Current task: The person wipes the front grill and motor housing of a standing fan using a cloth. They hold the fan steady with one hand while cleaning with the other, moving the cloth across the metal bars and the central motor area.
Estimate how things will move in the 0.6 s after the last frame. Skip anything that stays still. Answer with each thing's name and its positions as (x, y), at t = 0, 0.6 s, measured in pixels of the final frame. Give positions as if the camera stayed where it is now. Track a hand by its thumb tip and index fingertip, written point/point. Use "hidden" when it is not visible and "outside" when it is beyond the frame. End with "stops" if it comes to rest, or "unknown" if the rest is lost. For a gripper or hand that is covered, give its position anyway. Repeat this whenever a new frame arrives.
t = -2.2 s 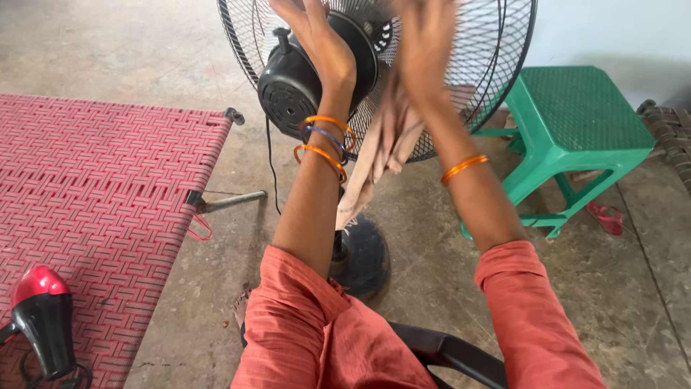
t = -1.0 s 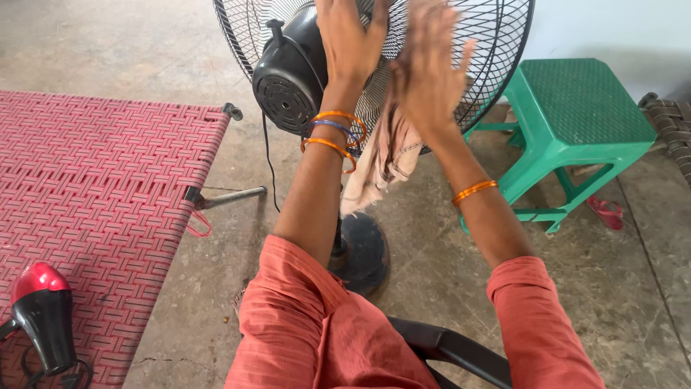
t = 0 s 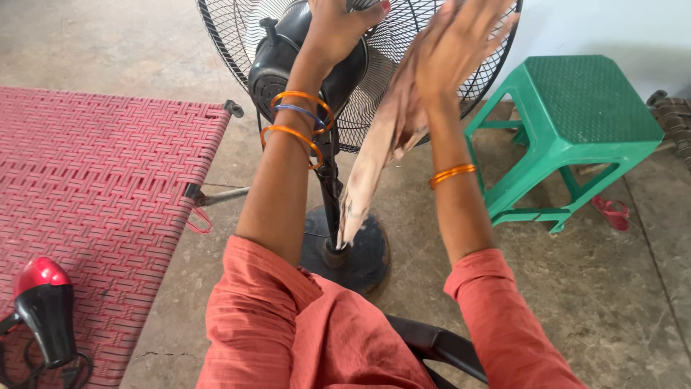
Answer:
beige cleaning cloth: (389, 130) (402, 120)
right hand: (440, 12)/outside (460, 6)/outside

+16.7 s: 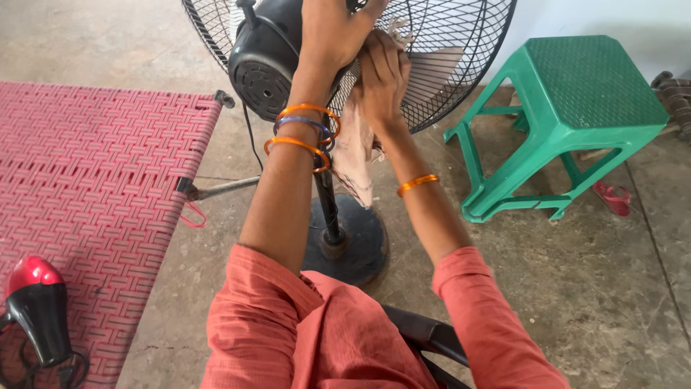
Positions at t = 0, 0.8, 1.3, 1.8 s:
beige cleaning cloth: (354, 135) (362, 140) (380, 149) (361, 156)
right hand: (364, 71)/(362, 49) (361, 85)/(362, 66) (368, 90)/(364, 70) (359, 103)/(356, 87)

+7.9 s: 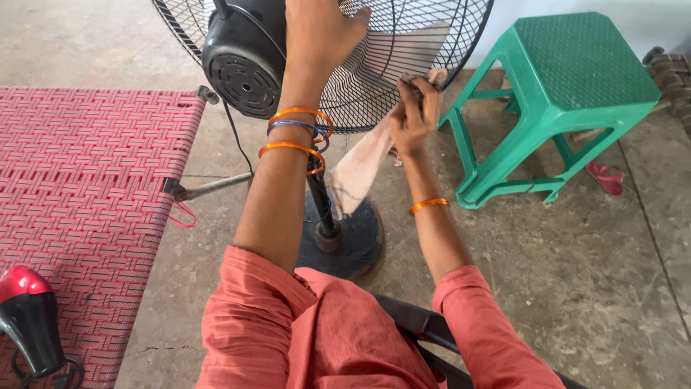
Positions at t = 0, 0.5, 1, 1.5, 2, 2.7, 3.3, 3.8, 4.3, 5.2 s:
beige cleaning cloth: (371, 151) (376, 154) (355, 149) (399, 131) (382, 154) (381, 142) (392, 132) (414, 115) (412, 117) (402, 122)
right hand: (404, 100)/(396, 82) (392, 97)/(384, 85) (357, 92)/(361, 87) (363, 91)/(355, 73) (388, 94)/(386, 85) (397, 83)/(398, 67) (477, 61)/(474, 60) (493, 22)/(495, 21) outside (443, 38)/(447, 28)

